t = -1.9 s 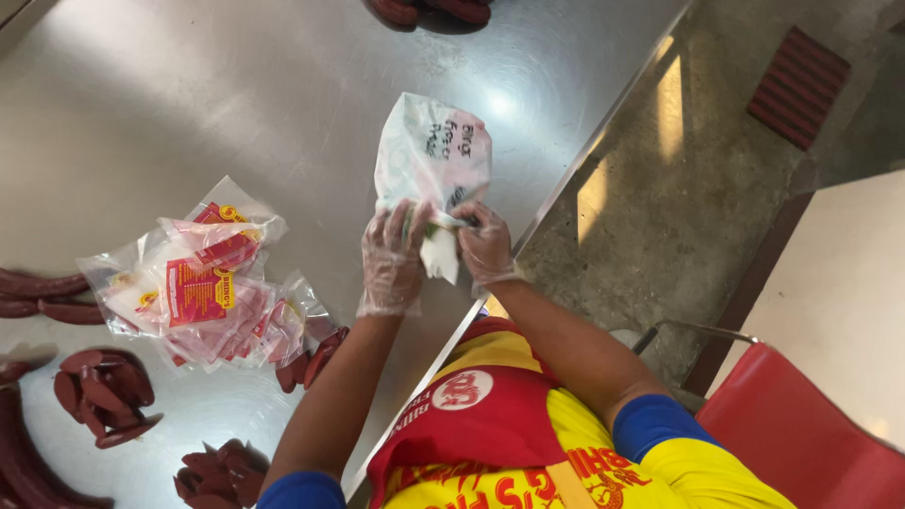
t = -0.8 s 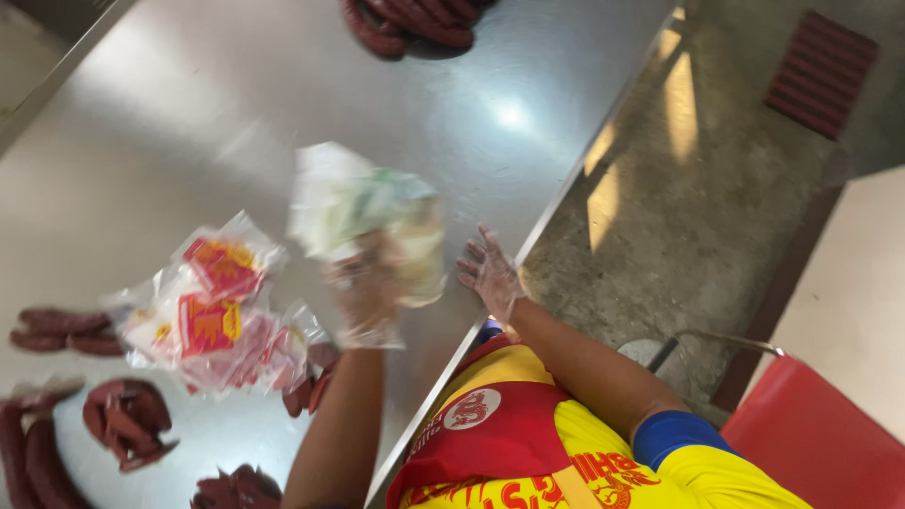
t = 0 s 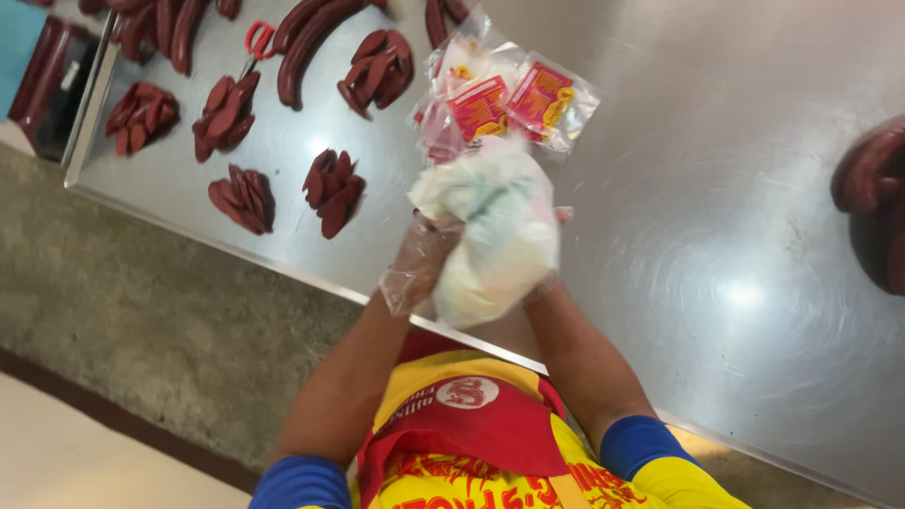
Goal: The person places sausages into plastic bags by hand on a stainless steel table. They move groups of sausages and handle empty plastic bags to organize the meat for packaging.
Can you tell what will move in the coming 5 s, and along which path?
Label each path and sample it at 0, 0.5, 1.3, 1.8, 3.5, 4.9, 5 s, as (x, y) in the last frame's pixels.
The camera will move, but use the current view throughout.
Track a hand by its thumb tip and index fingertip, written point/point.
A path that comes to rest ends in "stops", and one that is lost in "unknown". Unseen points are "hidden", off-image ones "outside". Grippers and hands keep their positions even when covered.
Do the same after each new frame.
white plastic bag with handwriting: (492, 226) (448, 225) (440, 236) (629, 160) (574, 122) (586, 142) (586, 142)
left hand: (461, 225)/(462, 222) (404, 218)/(397, 208) (497, 210)/(489, 178) (385, 224)/(388, 225) outside (480, 306)/(486, 302) (449, 293)/(454, 287)
right hand: (543, 211)/(487, 182) (585, 208)/(559, 189) (522, 202)/(490, 191) (677, 137)/(731, 111) (592, 164)/(633, 133) (480, 239)/(481, 225) (441, 220)/(441, 206)

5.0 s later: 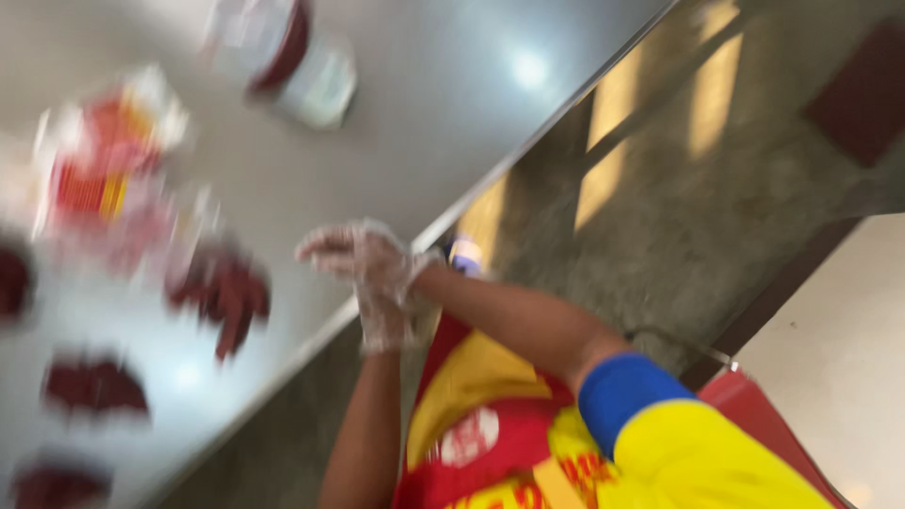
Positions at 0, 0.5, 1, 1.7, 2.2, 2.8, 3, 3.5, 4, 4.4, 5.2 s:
clear pouch with red and yellow label: hidden hidden hidden hidden hidden (91, 254) (271, 303) (402, 354) (417, 400) (393, 453) (280, 430)
left hand: (407, 287)/(406, 278) (375, 461)/(373, 456) (297, 428)/(305, 420) (143, 280)/(129, 268) (152, 256)/(128, 258) (112, 259)/(116, 259) (254, 326)/(259, 330) (351, 345)/(346, 330) (363, 386)/(375, 389) (342, 448)/(343, 449) (267, 465)/(261, 457)
right hand: (320, 259)/(307, 249) (359, 342)/(356, 338) (518, 302)/(520, 296) (537, 291)/(533, 284) (521, 416)/(521, 411) (501, 364)/(487, 354) (423, 384)/(414, 317) (416, 326)/(408, 321) (393, 407)/(393, 393) (372, 443)/(366, 422) (275, 433)/(295, 416)

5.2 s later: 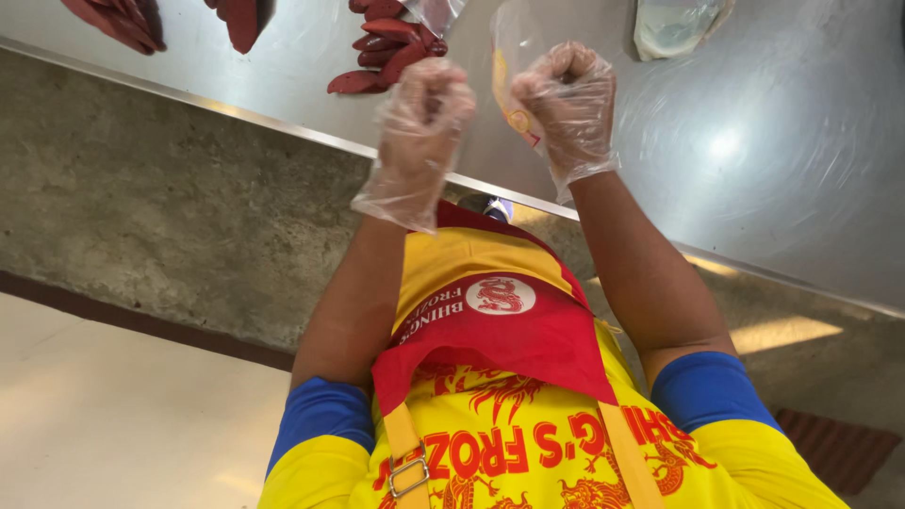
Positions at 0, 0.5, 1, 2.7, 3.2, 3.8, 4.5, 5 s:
clear pouch with red and yellow label: (518, 82) (494, 108) (497, 106) outside outside outside outside outside
pile of clear printed pouches: (436, 11) (436, 11) (436, 11) (436, 11) (436, 11) (436, 11) outside outside
left hand: (466, 95)/(461, 83) (476, 155)/(475, 122) (475, 140)/(482, 130) outside outside outside outside outside
right hand: (519, 79)/(544, 89) (471, 154)/(485, 147) (529, 112)/(513, 97) outside outside outside outside outside

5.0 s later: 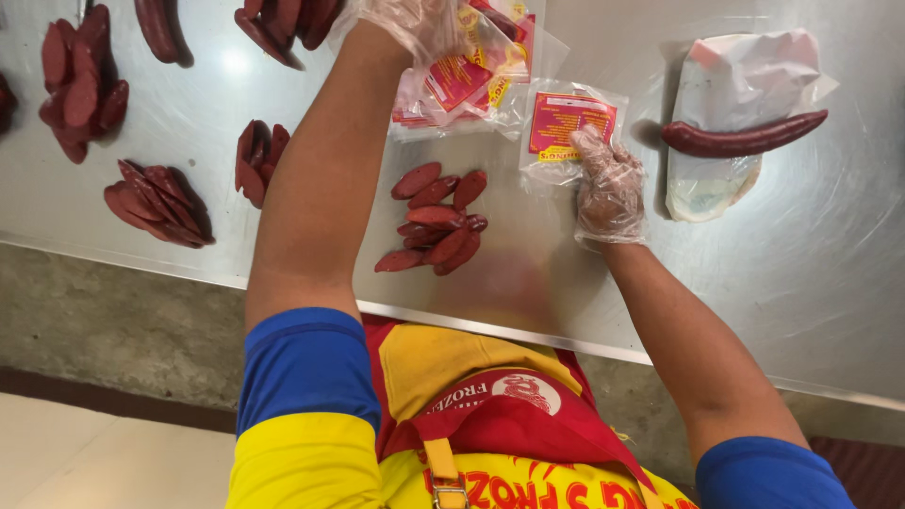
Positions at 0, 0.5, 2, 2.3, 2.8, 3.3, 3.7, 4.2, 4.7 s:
clear pouch with red and yellow label: (571, 130) (568, 125) (562, 117) (561, 118) (566, 123) (549, 230) (568, 191) (545, 214) (526, 211)
pile of clear printed pouches: (464, 68) (453, 76) (444, 51) (426, 56) stops
small oval sausage slice: (470, 188) (470, 188) (470, 188) (470, 188) (470, 188) (470, 188) (443, 215) (426, 216) (426, 216)
left hand: (463, 52)/(440, 47) (467, 51)/(447, 41) (424, 21)/outside (490, 46)/outside (547, 185)/(529, 134) (492, 256)/(497, 224) (445, 204)/(455, 188) (409, 244)/(396, 212) (380, 232)/(359, 209)
right hand: (591, 165)/(574, 137) (591, 159)/(572, 132) (580, 157)/(565, 130) (575, 162)/(565, 129) (582, 160)/(570, 129) (530, 261)/(523, 251) (580, 228)/(567, 211) (535, 247)/(532, 238) (512, 237)/(509, 219)

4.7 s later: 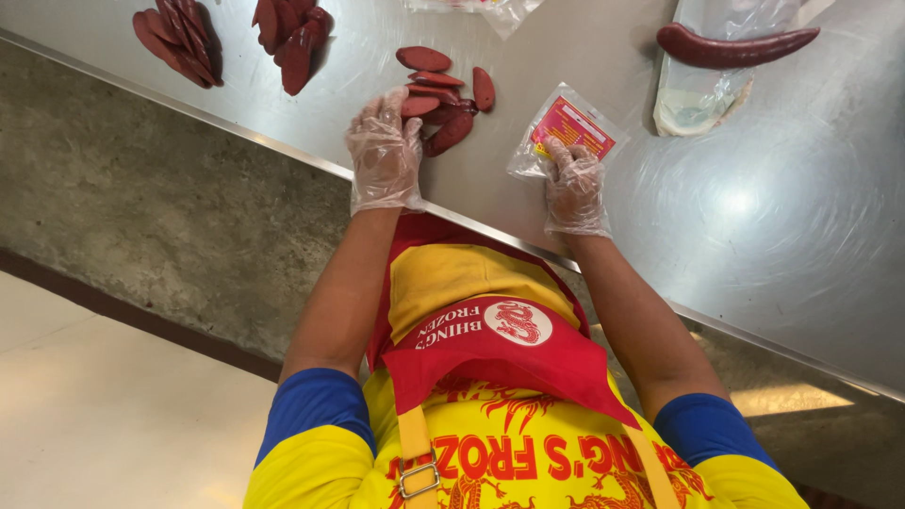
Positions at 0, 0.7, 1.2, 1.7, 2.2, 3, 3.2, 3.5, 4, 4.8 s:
oval sausage slice: (451, 133) (465, 154) (509, 159) hidden hidden hidden hidden hidden hidden hidden
oval sausage slice: (447, 113) (447, 113) (447, 113) (447, 113) (447, 113) (447, 113) (447, 113) (447, 113) (463, 104) (513, 173)
left hand: (424, 125)/(409, 98) (475, 168)/(461, 172) (506, 172)/(513, 178) (516, 153)/(522, 162) (506, 134)/(503, 126) (514, 152)/(516, 143) (516, 147)/(515, 141) (513, 145)/(516, 137) (447, 126)/(449, 93) (507, 181)/(501, 184)
right hand: (548, 162)/(549, 141) (545, 156)/(540, 131) (535, 150)/(533, 119) (522, 165)/(526, 129) (536, 159)/(537, 125) (533, 157)/(537, 148) (530, 156)/(535, 149) (530, 161)/(533, 151) (551, 157)/(556, 135) (543, 160)/(559, 116)

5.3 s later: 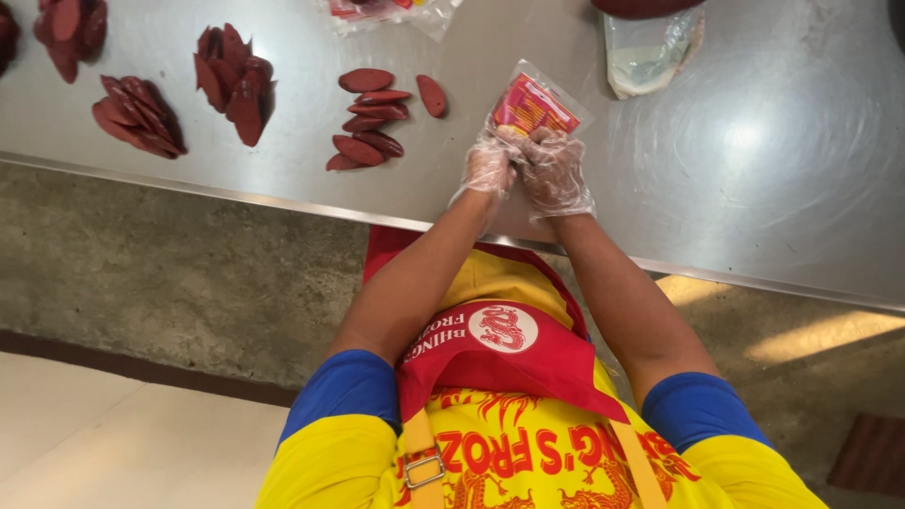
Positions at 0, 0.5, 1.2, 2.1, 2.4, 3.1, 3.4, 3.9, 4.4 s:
clear pouch with red and yellow label: (534, 112) (533, 127) (529, 124) (532, 102) (527, 100) (517, 120) (502, 99) (508, 97) (511, 101)
oval sausage slice: (366, 123) (366, 123) (366, 123) (366, 123) (366, 123) (396, 146) (408, 154) (478, 137) (482, 133)
left hand: (509, 146)/(511, 152) (367, 91)/(356, 66) (397, 118)/(394, 118) (521, 150)/(524, 147) (513, 161)/(517, 155) (406, 116)/(388, 104) (424, 130)/(405, 127) (469, 143)/(464, 136) (468, 135)/(465, 133)
right hand: (514, 155)/(502, 134) (540, 156)/(529, 116) (538, 154)/(538, 111) (531, 162)/(531, 125) (530, 173)/(541, 126) (542, 132)/(531, 130) (527, 121)/(520, 114) (534, 125)/(516, 117) (529, 127)/(519, 114)

